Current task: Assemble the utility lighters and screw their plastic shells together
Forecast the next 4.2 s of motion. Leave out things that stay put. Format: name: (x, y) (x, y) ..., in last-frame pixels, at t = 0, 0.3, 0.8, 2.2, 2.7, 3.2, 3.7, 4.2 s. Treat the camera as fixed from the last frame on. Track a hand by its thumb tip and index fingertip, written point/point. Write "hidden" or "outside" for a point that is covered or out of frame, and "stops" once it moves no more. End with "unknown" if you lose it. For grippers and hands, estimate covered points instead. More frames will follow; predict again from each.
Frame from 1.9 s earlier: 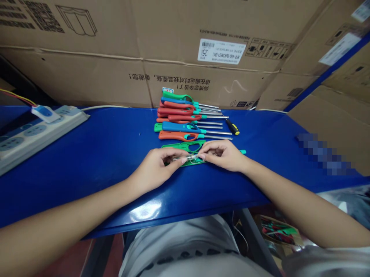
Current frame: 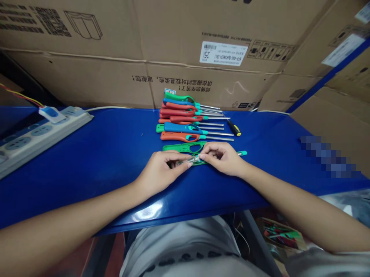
green utility lighter body with metal nozzle: (197, 163) (196, 162) (195, 163) (195, 163) (194, 163) (191, 164) stops
left hand: (193, 163)/(194, 160) (192, 160)/(192, 159) (188, 161)/(190, 156) (185, 163)/(189, 160) (182, 167)/(185, 164) (182, 168)/(184, 167) stops
right hand: (198, 159)/(201, 161) (198, 157)/(201, 160) (198, 160)/(201, 159) (201, 153)/(198, 154) (200, 151)/(197, 152) (200, 169)/(190, 163) (200, 170)/(188, 167) (201, 171)/(189, 167)

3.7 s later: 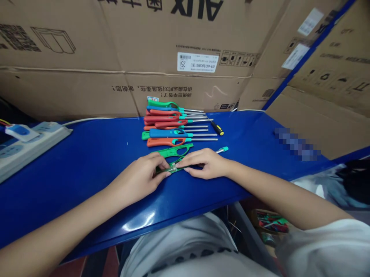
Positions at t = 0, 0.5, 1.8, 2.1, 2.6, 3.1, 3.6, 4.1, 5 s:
green plastic shell half: (173, 152) (173, 152) (173, 152) (173, 152) (173, 152) (173, 152) (175, 152) (177, 149) (174, 163)
left hand: (170, 172)/(168, 173) (172, 171)/(169, 172) (171, 171)/(178, 167) (172, 171)/(179, 167) (170, 171)/(180, 167) (170, 171)/(181, 167) (169, 171)/(181, 168) (168, 161)/(174, 147) (163, 170)/(163, 166)
right hand: (187, 171)/(175, 170) (188, 172)/(176, 170) (193, 164)/(189, 161) (189, 167)/(188, 165) (188, 166)/(189, 165) (189, 165)/(188, 164) (192, 152)/(186, 152) (191, 145)/(193, 143) (184, 169)/(179, 158)

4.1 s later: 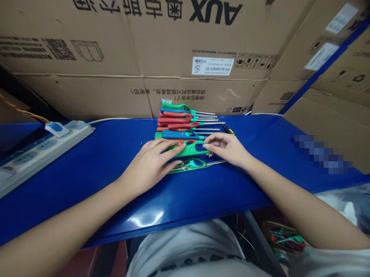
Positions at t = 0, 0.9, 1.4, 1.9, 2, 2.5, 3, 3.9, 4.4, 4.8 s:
green utility lighter body with metal nozzle: (192, 165) (189, 167) (189, 166) (191, 166) (189, 165) (189, 165) (182, 150) (189, 165) (190, 161) (191, 166)
green plastic shell half: (188, 151) (185, 164) (185, 163) (189, 164) (187, 163) (187, 164) (179, 149) (187, 164) (187, 161) (188, 165)
teal nozzle collar: hidden (239, 158) (240, 155) (239, 155) (234, 150) (228, 145) (224, 142) (202, 161) (205, 157) (209, 160)
left hand: (180, 162)/(186, 149) (174, 170)/(175, 166) (178, 171)/(176, 167) (185, 170)/(179, 171) (185, 169)/(179, 171) (179, 167)/(188, 156) (171, 156)/(176, 148) (181, 171)/(184, 165) (182, 170)/(186, 156) (174, 175)/(177, 162)
right hand: (203, 147)/(205, 146) (195, 171)/(190, 160) (198, 168)/(194, 159) (194, 169)/(193, 161) (193, 169)/(192, 160) (200, 161)/(199, 161) (221, 145)/(219, 142) (202, 163)/(203, 163) (202, 161)/(205, 157) (225, 134)/(227, 130)

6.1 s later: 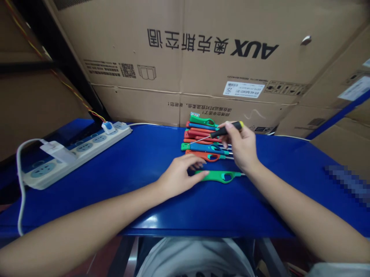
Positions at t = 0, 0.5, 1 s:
black and yellow screwdriver: (221, 132) (246, 140) (248, 140)
left hand: (207, 172)/(204, 165) (209, 166)/(206, 160) (206, 164)/(205, 165)
right hand: (225, 123)/(219, 129) (242, 126)/(235, 135) (242, 126)/(235, 136)

